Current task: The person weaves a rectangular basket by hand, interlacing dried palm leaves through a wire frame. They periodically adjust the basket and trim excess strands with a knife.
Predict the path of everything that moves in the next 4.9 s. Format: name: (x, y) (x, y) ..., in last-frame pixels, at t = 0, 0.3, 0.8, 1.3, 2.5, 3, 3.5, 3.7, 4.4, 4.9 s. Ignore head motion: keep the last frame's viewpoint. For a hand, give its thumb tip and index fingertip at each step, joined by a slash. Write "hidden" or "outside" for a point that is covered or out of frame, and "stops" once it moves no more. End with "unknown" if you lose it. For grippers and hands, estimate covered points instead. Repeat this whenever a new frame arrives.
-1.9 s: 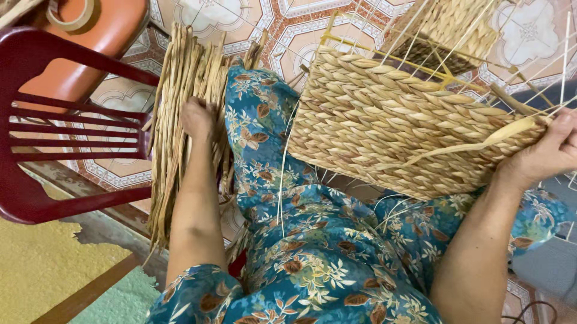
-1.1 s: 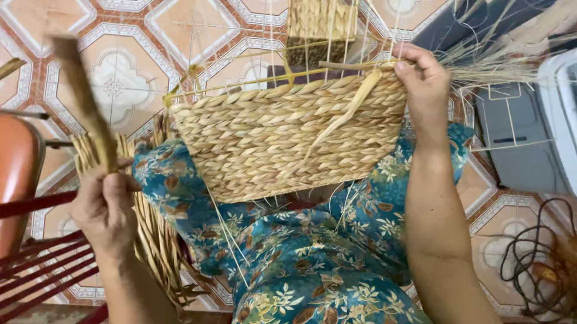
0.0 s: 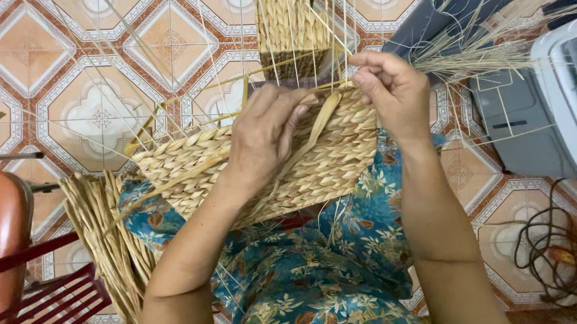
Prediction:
long dried palm leaf strand: (198, 168) (201, 168) (204, 166) (206, 188) (172, 225) (263, 98) (196, 116) (173, 180) (164, 106) (167, 151)
short tapered palm leaf strand: (311, 140) (311, 140) (322, 144) (331, 99) (240, 74) (295, 159) hidden hidden hidden (293, 110)
left hand: (310, 107)/(313, 88) (326, 92)/(327, 84) (332, 99)/(327, 90) (312, 132)/(319, 88) (308, 87)/(311, 81) (321, 113)/(318, 102) (302, 130)/(309, 84) (299, 122)/(302, 97) (299, 83)/(303, 83) (290, 112)/(284, 91)
right hand: (353, 73)/(349, 66) (344, 86)/(345, 82) (351, 108)/(352, 101) (329, 66)/(329, 62) (328, 78)/(330, 72) (320, 81)/(318, 82) (327, 79)/(325, 72) (321, 95)/(320, 86) (317, 84)/(318, 75) (309, 90)/(301, 85)

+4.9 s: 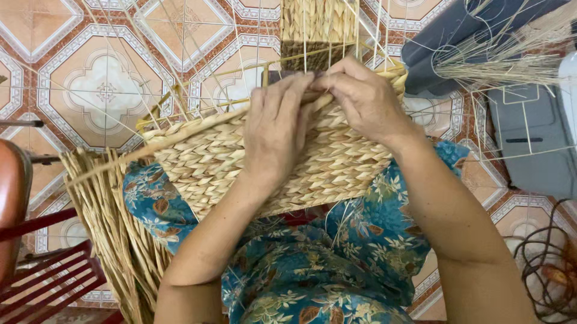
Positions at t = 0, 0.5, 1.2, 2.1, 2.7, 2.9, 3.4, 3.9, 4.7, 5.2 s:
long dried palm leaf strand: (180, 136) (175, 130) (168, 173) (173, 220) (154, 77) (207, 48) (152, 131) (163, 218) (162, 183) (261, 171)
short tapered palm leaf strand: (317, 105) (295, 94) (268, 80) (273, 94) (266, 102) (272, 105) (285, 111) (271, 128) (237, 74) (254, 97)
left hand: (310, 107)/(307, 85) (298, 120)/(310, 88) (305, 82)/(307, 71) (279, 122)/(274, 95) (274, 108)/(259, 98) (285, 88)/(288, 70) (276, 106)/(269, 75) (254, 120)/(244, 114) (263, 127)/(254, 116) (266, 103)/(261, 93)
right hand: (330, 87)/(322, 81) (339, 71)/(342, 67) (321, 83)/(323, 78) (313, 79)/(317, 76) (299, 91)/(302, 85) (308, 87)/(308, 80) (296, 92)/(291, 85) (295, 90)/(297, 86) (278, 92)/(279, 86) (289, 107)/(288, 100)

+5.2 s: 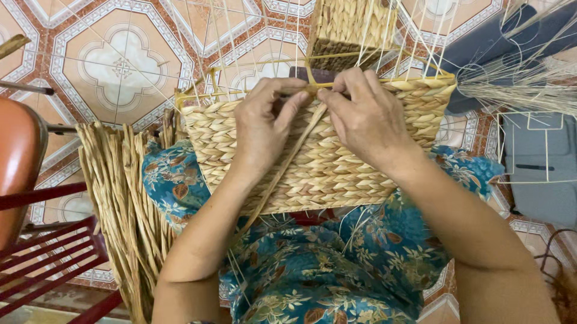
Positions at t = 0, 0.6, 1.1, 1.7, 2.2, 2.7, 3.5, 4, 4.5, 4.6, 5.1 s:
woven basket on wire frame: (311, 146) (314, 149) (313, 150) (313, 150) (312, 149) (310, 150) (321, 149) (331, 140) (338, 134) (333, 137) (314, 145)
short tapered palm leaf strand: (293, 90) hidden hidden hidden hidden (283, 114) (257, 104) hidden hidden hidden hidden
left hand: (304, 98)/(301, 86) (326, 103)/(324, 93) (328, 103)/(322, 93) (301, 107)/(298, 98) (308, 99)/(299, 99) (259, 124)/(252, 127) (213, 118)/(207, 119) (76, 197)/(79, 194) (119, 187)/(113, 189) (111, 184)/(105, 186) (80, 173)/(79, 179)
right hand: (325, 104)/(325, 97) (333, 85)/(324, 82) (332, 90)/(326, 94) (331, 83)/(327, 82) (323, 83)/(322, 83) (341, 77)/(352, 40) (389, 82)/(382, 86) unknown

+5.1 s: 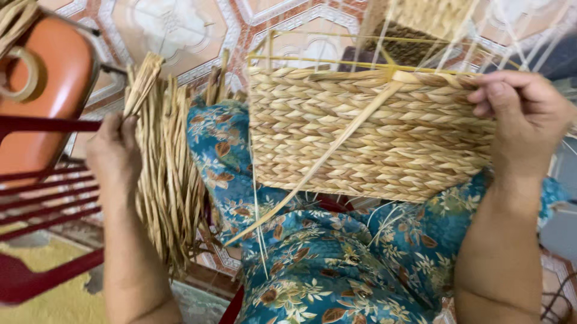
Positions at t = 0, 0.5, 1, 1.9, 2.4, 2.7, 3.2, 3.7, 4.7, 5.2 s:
woven basket on wire frame: (370, 133) (375, 127) (368, 126) (381, 135) (384, 136) (384, 136) (387, 134) (386, 133) (380, 132) (383, 128)
long dried palm leaf strand: (320, 162) (320, 162) (320, 162) (330, 156) (369, 117) (382, 103) (391, 95) (352, 173) (335, 172) (342, 165)
dried palm leaf strand: (142, 83) hidden hidden (253, 116) (272, 111) (271, 110) (279, 110) (331, 71) (330, 66) (260, 135)
left hand: (129, 114)/(126, 120) (145, 123)/(131, 119) (140, 112)/(132, 111) (375, 94)/(380, 77) (387, 82)/(372, 83) (385, 83)/(372, 83) (395, 72)/(382, 74) (379, 86)/(384, 75) (374, 86)/(379, 73) (346, 75)/(340, 72)
right hand: (499, 81)/(491, 85) (488, 91)/(476, 98) (475, 84)/(466, 87) (410, 97)/(410, 85) (405, 93)/(409, 81) (405, 91)/(403, 83) (403, 92)/(405, 83) (406, 85)/(409, 79) (395, 79)/(401, 83) (401, 80)/(408, 83)

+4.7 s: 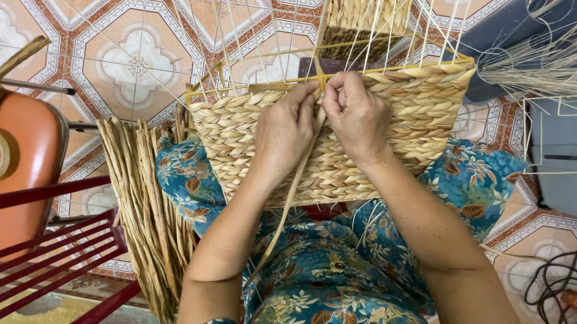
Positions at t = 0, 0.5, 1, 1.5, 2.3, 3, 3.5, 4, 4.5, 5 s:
long dried palm leaf strand: (294, 184) (298, 177) (295, 176) (295, 176) (172, 53) (138, 152) (163, 148) (149, 129) (169, 167) (170, 208)
dried palm leaf strand: (266, 87) (207, 168) (199, 161) (192, 153) (164, 147) (185, 202) (164, 139) (172, 115) (268, 36) (179, 100)
left hand: (311, 97)/(314, 84) (277, 95)/(269, 94) (287, 106)/(271, 102) (274, 101)/(262, 93) (288, 105)/(271, 98) (292, 97)/(286, 77) (275, 108)/(278, 95) (277, 92)/(274, 87) (293, 85)/(300, 71) (272, 96)/(267, 83)
right hand: (330, 85)/(336, 88) (336, 85)/(342, 87) (325, 87)/(311, 49) (331, 80)/(310, 51) (314, 77)/(322, 72) (306, 75)/(304, 77) (311, 68)/(309, 69) (299, 106)/(293, 87) (305, 77)/(307, 72) (299, 85)/(292, 84)

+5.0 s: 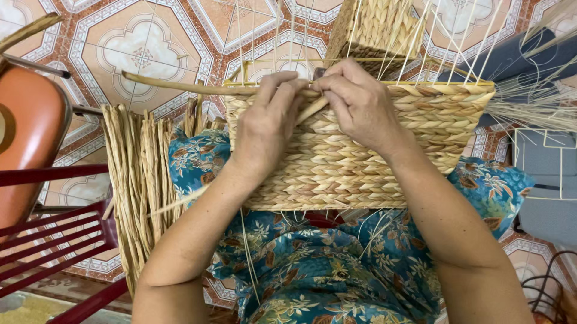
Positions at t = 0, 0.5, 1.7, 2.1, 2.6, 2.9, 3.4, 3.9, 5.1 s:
long dried palm leaf strand: (185, 198) (172, 163) hidden (289, 123) (194, 135) (221, 50) (245, 37) (264, 99) (260, 113)
dried palm leaf strand: (207, 89) (207, 115) hidden (185, 102) (186, 113) (149, 108) (176, 153) (268, 118) (153, 66)
left hand: (302, 97)/(301, 83) (295, 118)/(306, 87) (314, 90)/(312, 85) (271, 103)/(265, 96) (295, 106)/(283, 95) (292, 103)/(273, 98) (309, 99)/(303, 93) (243, 105)/(239, 99) (268, 90)/(276, 84)
right hand: (325, 90)/(318, 88) (347, 67)/(339, 77) (321, 76)/(320, 74) (308, 84)/(310, 86) (302, 103)/(299, 90) (299, 83)/(302, 80) (300, 78)/(302, 78) (290, 81)/(294, 78) (283, 81)/(279, 82)

